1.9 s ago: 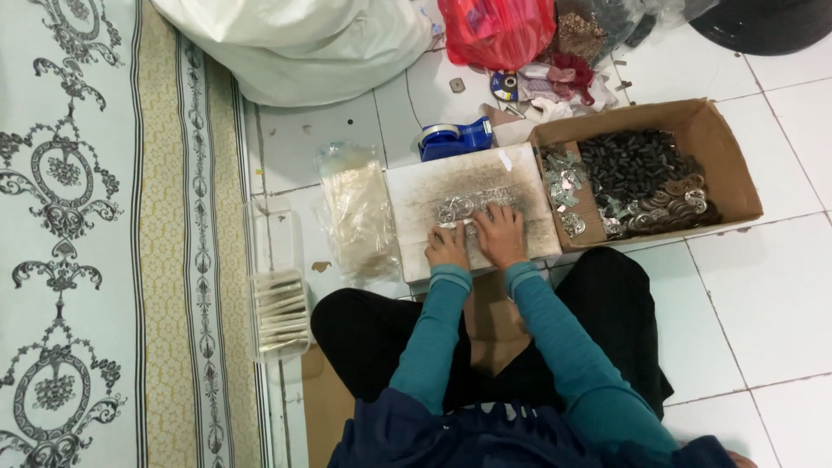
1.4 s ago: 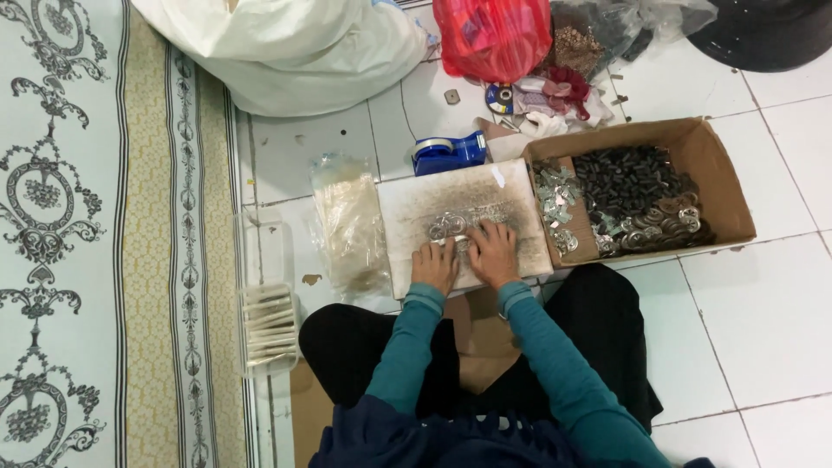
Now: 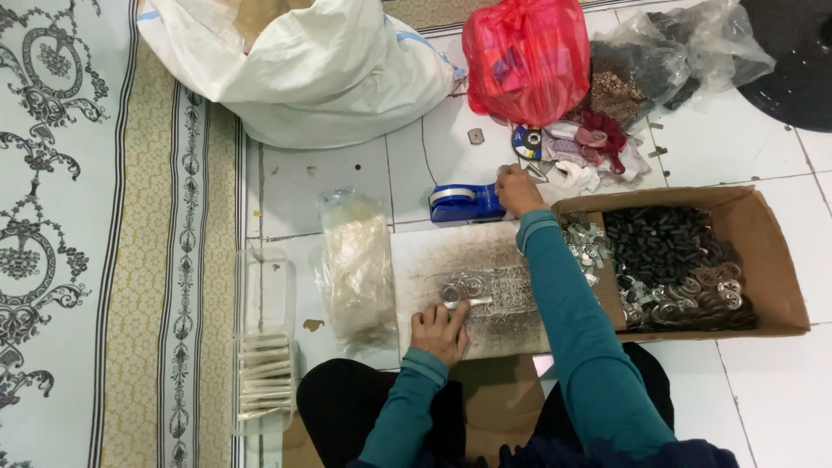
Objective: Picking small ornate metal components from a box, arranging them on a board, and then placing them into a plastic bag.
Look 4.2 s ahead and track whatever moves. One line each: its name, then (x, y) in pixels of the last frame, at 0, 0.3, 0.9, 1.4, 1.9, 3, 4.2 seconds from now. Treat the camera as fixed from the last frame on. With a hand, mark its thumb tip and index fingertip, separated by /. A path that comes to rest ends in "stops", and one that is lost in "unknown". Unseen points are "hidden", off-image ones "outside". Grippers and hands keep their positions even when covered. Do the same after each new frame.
small plastic packet of metal ornaments: (468, 289) (469, 290) (470, 288) (469, 286) (469, 288) (449, 297) (454, 286)
piece of clear tape: hidden hidden (499, 184) (503, 172) (505, 171) (450, 283) hidden
right hand: (497, 190)/(498, 190) (495, 185)/(494, 185) (505, 185)/(499, 168) (516, 178)/(515, 168) (512, 183)/(516, 170) (472, 301)/(442, 267) (464, 294)/(459, 241)

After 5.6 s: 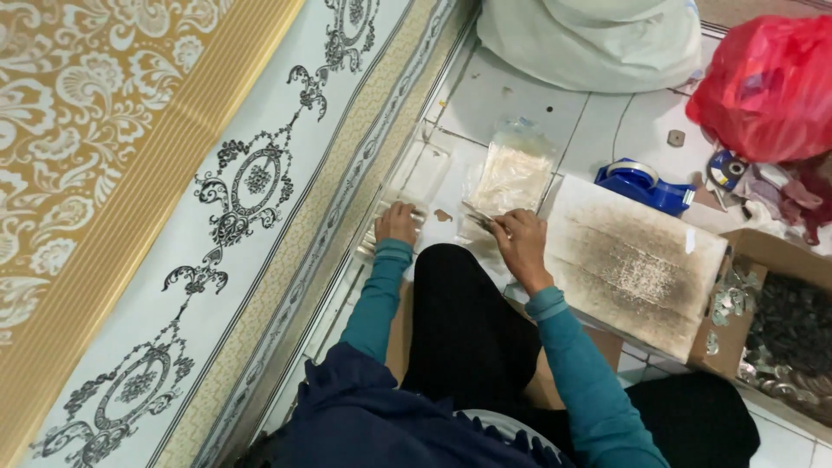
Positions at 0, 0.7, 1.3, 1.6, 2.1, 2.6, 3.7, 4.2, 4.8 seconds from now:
small plastic packet of metal ornaments: (481, 217) (409, 188) (399, 190) (399, 188) (406, 191) (400, 194) stops
left hand: (410, 220)/(412, 207) (403, 212)/(407, 206) (401, 217)/(404, 208) (397, 210)/(397, 200) (404, 219)/(405, 194) (415, 220)/(420, 192) (466, 225)/(462, 198) (526, 260)/(508, 238) (532, 269)/(511, 248)
right hand: (489, 223)/(492, 222) (420, 194)/(421, 192) (410, 193)/(410, 192) (414, 195)/(413, 195) (440, 201)/(429, 176) (455, 198)/(450, 192) (573, 260)/(571, 248) (659, 336)/(674, 323) (644, 331)/(659, 321)

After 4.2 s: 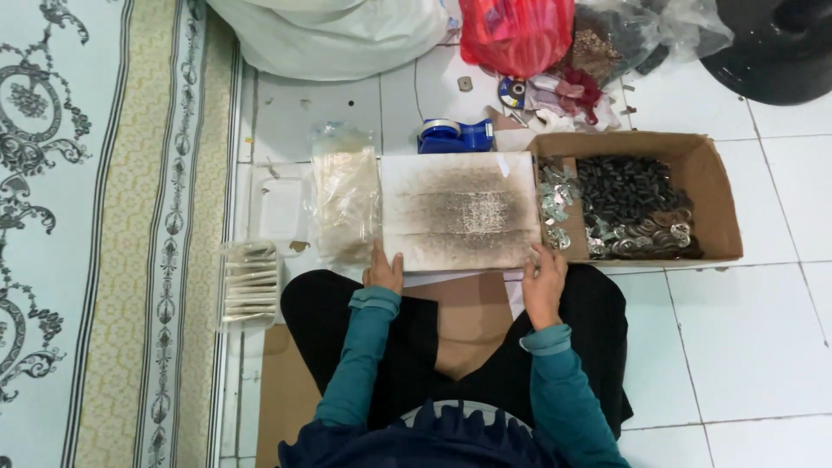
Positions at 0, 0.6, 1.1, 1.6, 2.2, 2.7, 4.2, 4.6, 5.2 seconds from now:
round ornate metal component: hidden hidden hidden hidden hidden hidden (464, 189) (448, 189) (441, 198)
left hand: (398, 251)/(377, 239) (400, 259)/(378, 248) (397, 263)/(377, 249) (397, 264)/(376, 250) (506, 231)/(519, 219) (539, 221)/(535, 225) (457, 191)/(454, 184) (447, 195)/(447, 183) (550, 226)/(551, 230)
right hand: (527, 262)/(531, 245) (514, 264)/(521, 250) (514, 265)/(519, 252) (513, 266)/(517, 252) (568, 225)/(571, 216) (562, 226)/(556, 218) (474, 187)/(472, 176) (462, 181)/(460, 174) (559, 234)/(556, 230)

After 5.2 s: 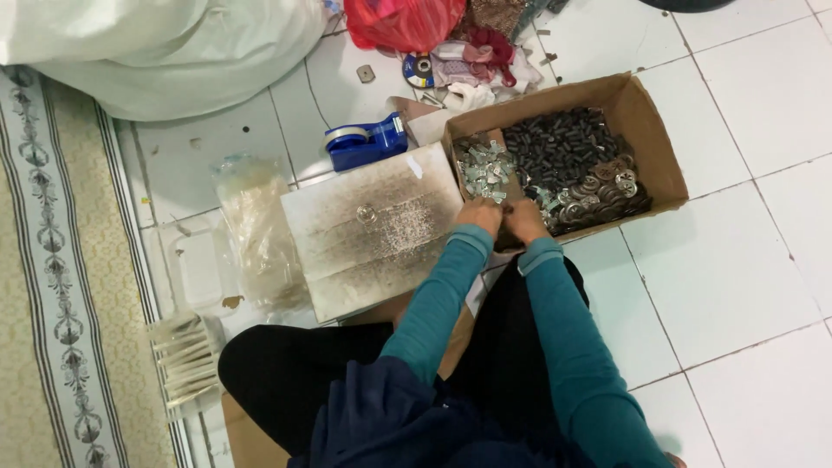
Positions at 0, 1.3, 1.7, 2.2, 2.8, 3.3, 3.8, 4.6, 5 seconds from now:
round ornate metal component: hidden hidden hidden hidden hidden (498, 208) (389, 247) (369, 254) (369, 254)
left hand: (493, 213)/(495, 216) (372, 251)/(365, 242) (375, 248)/(371, 235) (491, 221)/(489, 221) (481, 218)/(482, 221) (487, 224)/(494, 206) (359, 256)/(367, 238) (469, 215)/(479, 208) (472, 219)/(474, 218)
right hand: (506, 216)/(503, 212) (380, 239)/(381, 234) (382, 231)/(383, 228) (514, 213)/(506, 204) (502, 219)/(495, 212) (503, 217)/(500, 210) (395, 248)/(392, 239) (490, 204)/(488, 197) (494, 227)/(491, 222)

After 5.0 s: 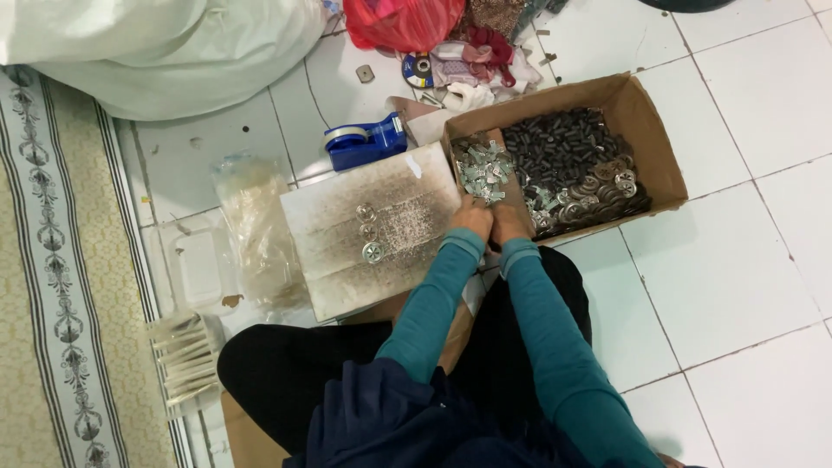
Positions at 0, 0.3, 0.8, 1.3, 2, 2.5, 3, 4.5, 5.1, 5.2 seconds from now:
round ornate metal component: hidden hidden (435, 240) (381, 275) stops
round ornate metal component: hidden hidden hidden hidden hidden (495, 211) (416, 196) (358, 205) stops
left hand: (476, 219)/(478, 218) (487, 220)/(489, 206) (373, 257)/(380, 241) (370, 280)/(375, 268) (485, 235)/(492, 221) (488, 223)/(490, 205) (385, 223)/(383, 205) (503, 227)/(506, 221) (492, 214)/(493, 204) (484, 208)/(488, 198)
right hand: (498, 227)/(494, 221) (498, 214)/(490, 211) (442, 236)/(444, 232) (383, 272)/(385, 267) (490, 230)/(489, 222) (492, 213)/(494, 207) (421, 199)/(423, 190) (490, 225)/(498, 222) (504, 225)/(498, 215) (502, 223)/(497, 216)

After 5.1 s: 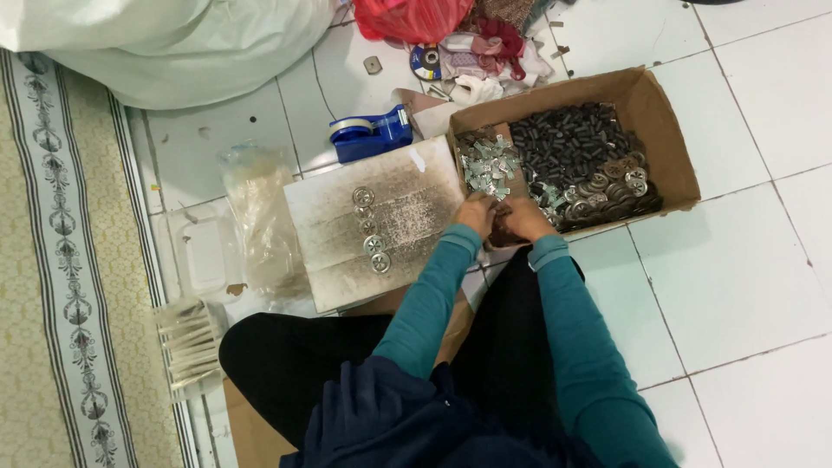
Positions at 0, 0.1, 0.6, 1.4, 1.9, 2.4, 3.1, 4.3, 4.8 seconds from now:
round ornate metal component: (501, 211) (499, 216) (499, 211) (451, 200) (377, 198) stops
round ornate metal component: hidden hidden hidden hidden hidden hidden hidden (433, 210) (369, 224)
left hand: (494, 209)/(495, 200) (486, 204)/(490, 194) (490, 213)/(491, 204) (439, 205)/(435, 206) (362, 227)/(358, 214) (445, 224)/(449, 212) (496, 216)/(494, 208) (426, 212)/(422, 207) (370, 226)/(357, 219)
right hand: (505, 220)/(500, 211) (502, 219)/(498, 211) (511, 208)/(504, 203) (454, 204)/(453, 194) (373, 198)/(374, 190) (480, 188)/(482, 183) (508, 220)/(502, 213) (445, 204)/(442, 199) (374, 215)/(378, 211)

